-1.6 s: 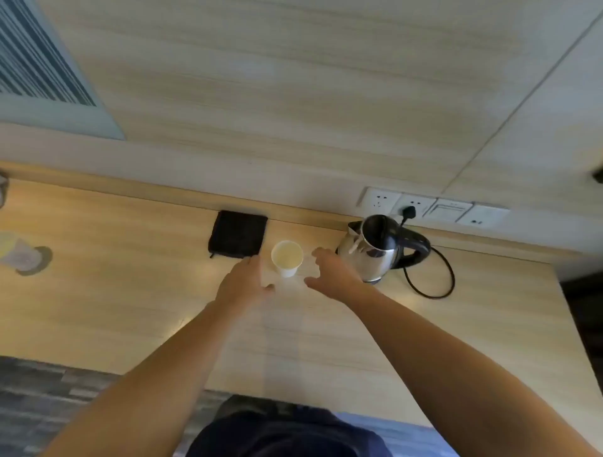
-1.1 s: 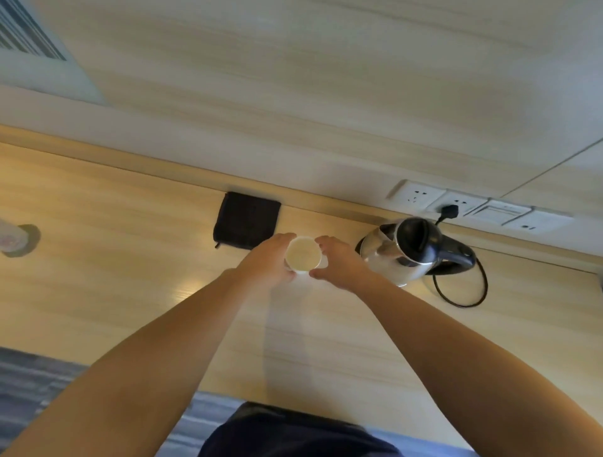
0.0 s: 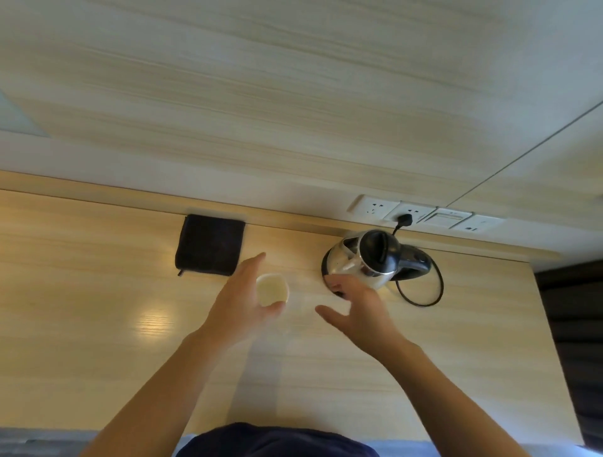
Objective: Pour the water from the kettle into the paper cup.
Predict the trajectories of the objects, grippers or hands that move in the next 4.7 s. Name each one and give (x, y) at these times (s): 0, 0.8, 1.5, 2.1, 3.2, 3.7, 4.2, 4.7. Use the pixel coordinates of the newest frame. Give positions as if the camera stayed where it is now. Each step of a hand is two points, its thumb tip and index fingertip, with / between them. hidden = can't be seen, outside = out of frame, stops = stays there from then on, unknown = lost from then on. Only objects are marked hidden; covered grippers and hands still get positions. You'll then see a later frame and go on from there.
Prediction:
steel electric kettle: (367, 261) (370, 260) (357, 269) (340, 286) (337, 286) (337, 286) (341, 283) (342, 282)
left hand: (286, 302)/(264, 251) (383, 289)/(354, 259) (383, 299)/(341, 271) (358, 315)/(331, 291) (355, 316)/(328, 295) (354, 315)/(328, 298) (356, 313)/(329, 295) (357, 311)/(331, 294)
right hand: (318, 308)/(327, 276) (403, 244)/(404, 267) (381, 245)/(393, 268) (341, 262)/(368, 279) (326, 263)/(357, 276) (323, 264)/(352, 275) (324, 263)/(353, 273) (326, 259)/(347, 267)

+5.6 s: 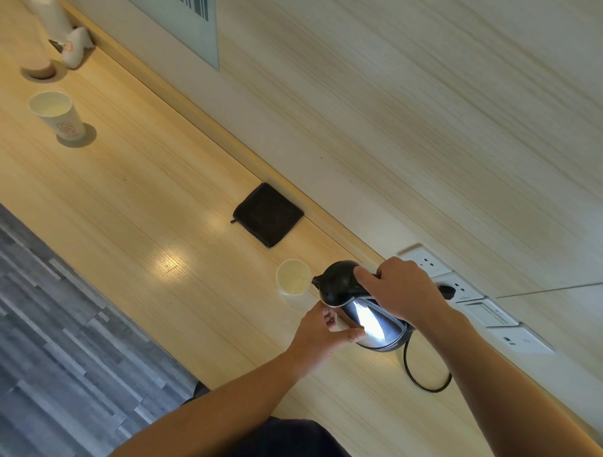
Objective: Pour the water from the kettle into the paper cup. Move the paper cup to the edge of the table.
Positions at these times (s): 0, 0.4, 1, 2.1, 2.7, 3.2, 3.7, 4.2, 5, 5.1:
white paper cup: (294, 278) (294, 278) (294, 278) (294, 278) (294, 278) (294, 278) (293, 279) (319, 252) (322, 239) (323, 240)
steel electric kettle: (363, 304) (362, 305) (362, 298) (383, 306) (390, 308) (396, 310) stops
left hand: (364, 334)/(345, 310) (362, 335)/(345, 312) (370, 331)/(349, 295) (395, 339)/(381, 297) (358, 325)/(340, 277) (278, 294)/(283, 247) (282, 293)/(288, 263) (309, 263)/(316, 237) (303, 242)/(310, 220) (286, 227)/(293, 207)
right hand: (359, 266)/(384, 294) (358, 266)/(384, 294) (392, 286)/(396, 316) (439, 308)/(424, 327) (440, 316)/(451, 305) (293, 300)/(320, 267) (288, 293)/(305, 275) (314, 266)/(330, 251) (321, 260)/(339, 243) (324, 259)/(337, 249)

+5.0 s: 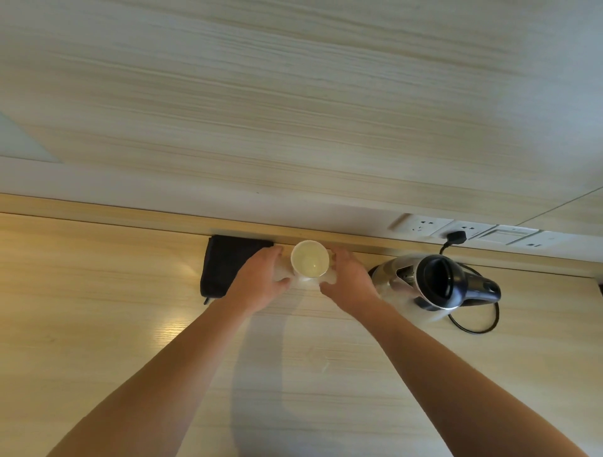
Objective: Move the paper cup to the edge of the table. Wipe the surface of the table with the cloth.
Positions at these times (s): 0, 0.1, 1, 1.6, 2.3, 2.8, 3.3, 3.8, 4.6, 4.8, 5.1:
black folded cloth: (234, 265) (234, 265) (238, 266) (240, 338) outside (290, 360) (285, 312) (290, 395) (351, 403) (332, 317) (329, 313)
left hand: (292, 280)/(284, 250) (266, 277)/(259, 249) (195, 322)/(188, 291) (190, 323)/(188, 293) (234, 335)/(237, 302) (239, 333)/(238, 302) (240, 333)/(238, 302) (247, 350)/(245, 316) (275, 367)/(272, 330) stops
right hand: (323, 286)/(329, 255) (325, 287)/(331, 267) (210, 280)/(217, 249) (211, 361)/(218, 319) outside/(211, 454) (291, 362)/(281, 347) (265, 329)/(269, 298) (264, 422)/(271, 380) (354, 403)/(340, 398) (327, 333)/(330, 305) (312, 328)/(318, 296)

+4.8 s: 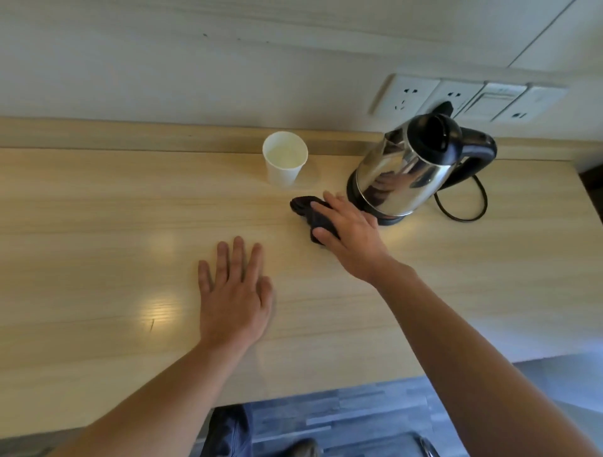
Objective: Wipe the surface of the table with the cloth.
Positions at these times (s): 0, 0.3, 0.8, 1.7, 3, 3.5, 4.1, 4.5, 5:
black folded cloth: (318, 218) (315, 218) (328, 261) (357, 402) (377, 284) (395, 356) (469, 289) (422, 240) (427, 266)
left hand: (263, 273)/(254, 242) (264, 274)/(253, 241) (264, 274)/(254, 241) (312, 284)/(301, 248) (321, 286)/(308, 253) (318, 288)/(309, 254) (363, 291)/(348, 257) stops
right hand: (316, 227)/(314, 202) (298, 232)/(300, 200) (310, 276)/(310, 243) (351, 414)/(337, 382) (363, 300)/(358, 268) (387, 376)/(376, 345) (480, 281)/(463, 274) (405, 253)/(403, 224) (412, 280)/(411, 251)

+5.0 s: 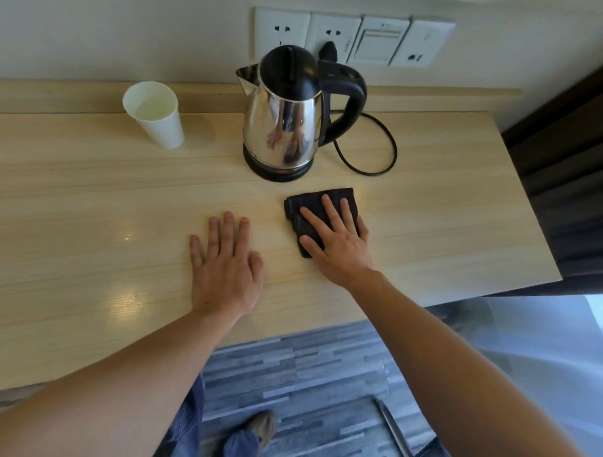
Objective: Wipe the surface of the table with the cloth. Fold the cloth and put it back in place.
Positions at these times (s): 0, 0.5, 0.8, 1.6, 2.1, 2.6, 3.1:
black folded cloth: (321, 220) (329, 294) (321, 347) (24, 321) (26, 142) (82, 140) (78, 138)
left hand: (253, 248)/(240, 216) (253, 252)/(241, 219) (266, 297)/(253, 315) outside/(9, 275) outside/(3, 107) (47, 108)/(61, 116) (55, 146)/(29, 111)
right hand: (305, 234)/(308, 206) (317, 313)/(315, 282) (328, 352)/(320, 334) (67, 299)/(98, 312) (61, 110)/(72, 110) (110, 121)/(120, 122) (92, 152)/(111, 127)

